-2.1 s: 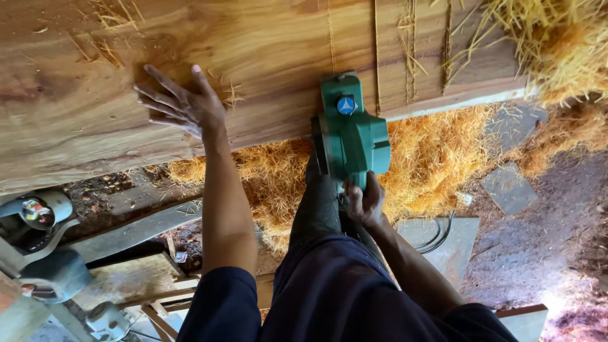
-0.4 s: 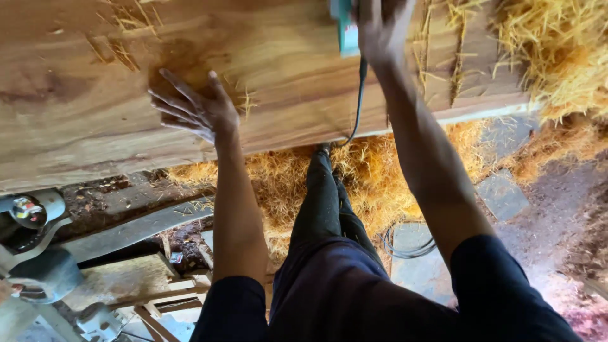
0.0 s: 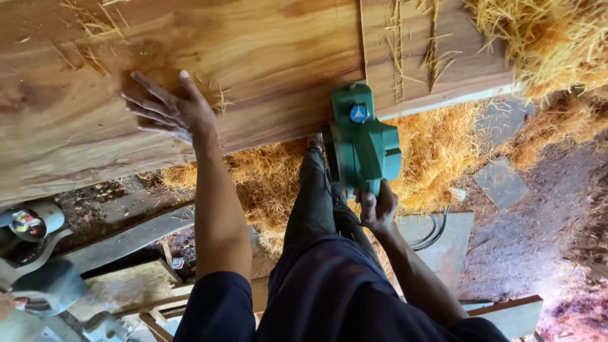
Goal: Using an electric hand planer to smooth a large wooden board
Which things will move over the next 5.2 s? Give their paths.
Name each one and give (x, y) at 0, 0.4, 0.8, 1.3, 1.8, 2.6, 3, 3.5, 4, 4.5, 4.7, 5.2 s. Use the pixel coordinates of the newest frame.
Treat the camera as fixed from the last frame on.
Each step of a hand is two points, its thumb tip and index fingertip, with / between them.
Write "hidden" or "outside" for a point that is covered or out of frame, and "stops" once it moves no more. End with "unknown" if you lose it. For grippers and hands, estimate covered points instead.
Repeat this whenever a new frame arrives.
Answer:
green electric hand planer: (363, 144) (361, 132) (359, 106) (353, 66) (343, 148) (376, 126) (409, 178) (365, 162) (362, 136) (360, 111) (359, 99) (359, 64)
right hand: (368, 191)/(362, 190) (364, 182)/(359, 180) (363, 158)/(356, 152) (358, 101)/(349, 100) (346, 196)/(347, 198) (391, 182)/(384, 180) (418, 232)/(403, 223) (370, 212)/(365, 208) (366, 186)/(363, 184) (364, 165)/(358, 161) (364, 151)/(355, 146) (360, 92)/(349, 89)

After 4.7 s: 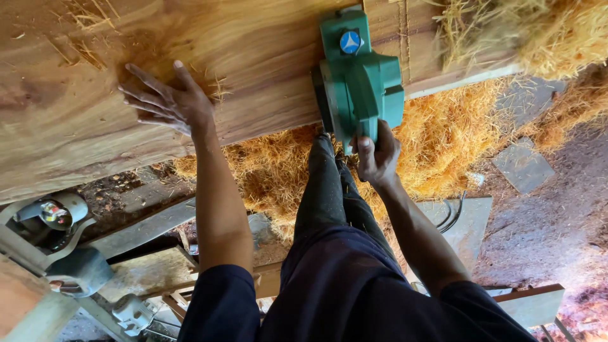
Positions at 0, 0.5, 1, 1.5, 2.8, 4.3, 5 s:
green electric hand planer: (359, 84) (356, 46) (361, 77) (371, 134) (358, 78) (322, 133) (388, 189)
left hand: (176, 60)/(127, 68) (178, 60)/(129, 68) (180, 60)/(132, 69) (178, 61)/(131, 68) (180, 60)/(131, 67) (186, 63)/(136, 70) (275, 127)/(222, 92)
right hand: (364, 140)/(356, 135) (357, 76)/(347, 74) (362, 84)/(353, 90) (372, 188)/(373, 181) (362, 122)/(353, 118) (328, 188)/(328, 177) (377, 227)/(379, 229)

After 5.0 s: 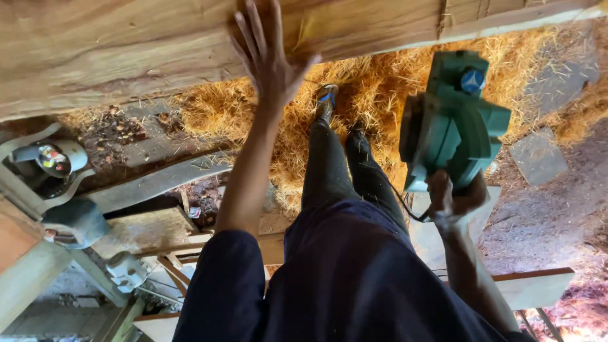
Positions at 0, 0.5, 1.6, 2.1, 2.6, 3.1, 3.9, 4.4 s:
green electric hand planer: (454, 123) (397, 140) (316, 66) (329, 42) (418, 128) (400, 141) (456, 119) (412, 65)
left hand: (324, 57)/(273, 4) (316, 45)/outside (158, 6)/outside (163, 8)/outside (317, 50)/outside (365, 21)/outside (373, 38)/outside outside
right hand: (436, 165)/(433, 171) (388, 183)/(390, 188) (314, 122)/(316, 119) (340, 97)/(334, 103) (413, 176)/(403, 177) (398, 184)/(391, 187) (451, 167)/(445, 172) (416, 123)/(405, 118)

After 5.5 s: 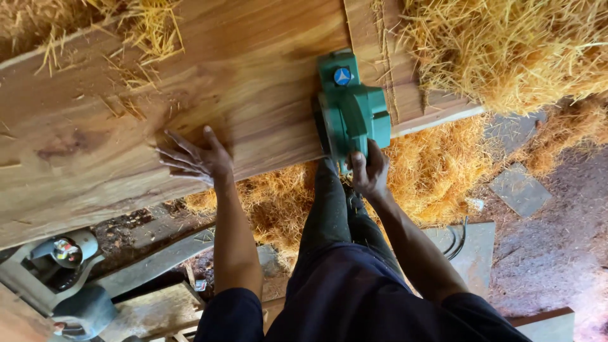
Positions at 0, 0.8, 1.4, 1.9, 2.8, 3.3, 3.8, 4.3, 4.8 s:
green electric hand planer: (352, 109) (371, 129) (376, 126) (383, 123) (427, 185) (426, 154) (472, 130) (469, 103) (483, 38)
clump of wood shavings: (485, 52) (485, 52) (485, 52) (485, 52) outside hidden hidden hidden hidden
left hand: (205, 126)/(164, 130) (436, 149)/(433, 121) (489, 198)/(478, 185) (506, 178)/(500, 173) (589, 153)/(582, 144) (296, 14)/(271, 5) (314, 82)/(284, 76) (313, 83)/(282, 76) (313, 81)/(280, 79)
right hand: (356, 153)/(349, 148) (357, 184)/(367, 181) (379, 186)/(388, 179) (378, 195)/(386, 185) (416, 232)/(422, 213) (430, 198)/(431, 195) (481, 174)/(465, 177) (475, 142)/(461, 151) (492, 69)/(470, 74)

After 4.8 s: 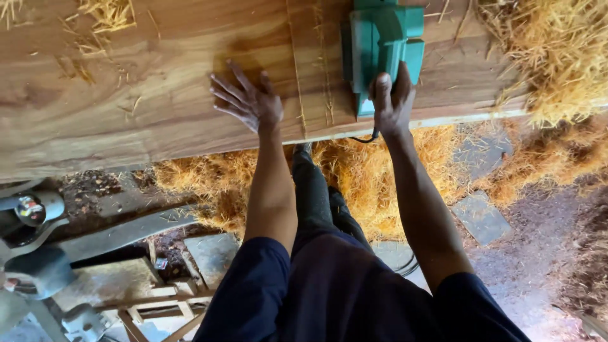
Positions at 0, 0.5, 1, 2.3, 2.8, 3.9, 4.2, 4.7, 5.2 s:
green electric hand planer: (384, 46) (385, 131) (386, 98) (385, 114) (385, 70) (392, 108) (399, 79) (396, 97) (393, 119)
right hand: (385, 74)/(379, 79) (383, 172)/(378, 173) (381, 139)/(376, 134) (384, 157)/(400, 128) (381, 109)/(403, 76) (382, 155)/(400, 124) (386, 124)/(404, 91) (378, 143)/(401, 115) (378, 165)/(400, 139)

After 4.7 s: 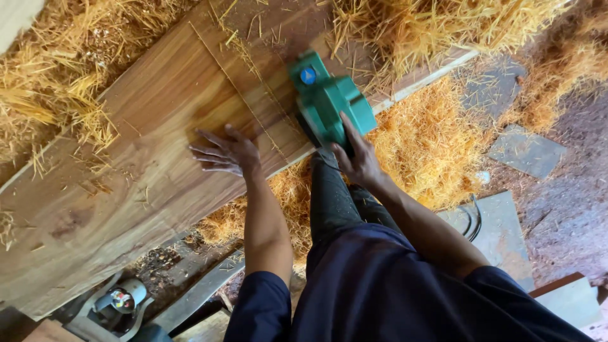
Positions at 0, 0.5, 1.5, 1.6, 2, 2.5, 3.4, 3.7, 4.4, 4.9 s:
green electric hand planer: (331, 105) (342, 121) (324, 79) (340, 112) (347, 127) (325, 83) (354, 137) (341, 113) (301, 40) (317, 71)
right hand: (335, 149)/(341, 118) (349, 166)/(356, 136) (320, 124)/(328, 88) (339, 155)/(348, 123) (350, 169)/(359, 140) (325, 129)/(332, 96) (355, 183)/(363, 150) (345, 159)/(352, 127) (296, 75)/(304, 38) (315, 116)/(320, 81)

